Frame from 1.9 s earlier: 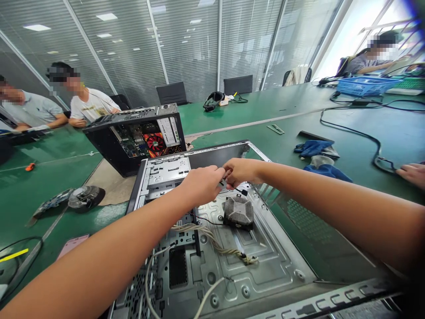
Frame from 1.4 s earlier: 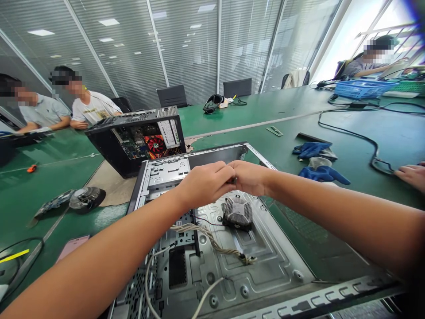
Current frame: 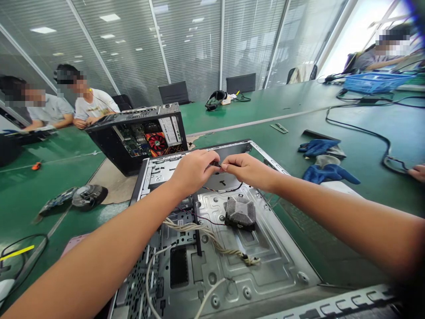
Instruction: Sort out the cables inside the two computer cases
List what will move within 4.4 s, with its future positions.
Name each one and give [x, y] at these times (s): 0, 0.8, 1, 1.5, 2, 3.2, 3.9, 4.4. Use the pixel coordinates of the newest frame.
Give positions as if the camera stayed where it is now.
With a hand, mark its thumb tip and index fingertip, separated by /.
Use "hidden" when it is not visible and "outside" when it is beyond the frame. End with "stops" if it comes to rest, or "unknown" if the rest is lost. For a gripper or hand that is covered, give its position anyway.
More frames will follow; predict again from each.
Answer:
thin black and red wire: [224, 191] [225, 190] [225, 191] [227, 193] [230, 197] stops
left hand: [217, 167]/[217, 165] [217, 167]/[214, 170] [217, 165]/[213, 172] [218, 164]/[214, 172] [221, 168]/[215, 173] [219, 167]/[216, 172] stops

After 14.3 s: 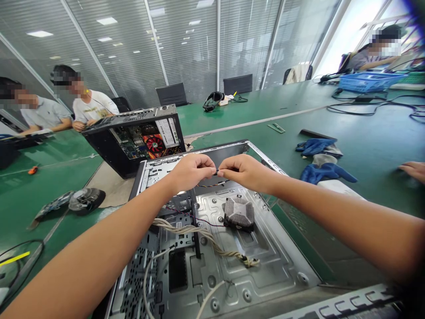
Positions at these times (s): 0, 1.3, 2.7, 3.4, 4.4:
thin black and red wire: [217, 184] [223, 191] stops
right hand: [219, 174]/[224, 180] [223, 170]/[233, 178] [219, 174]/[223, 181] stops

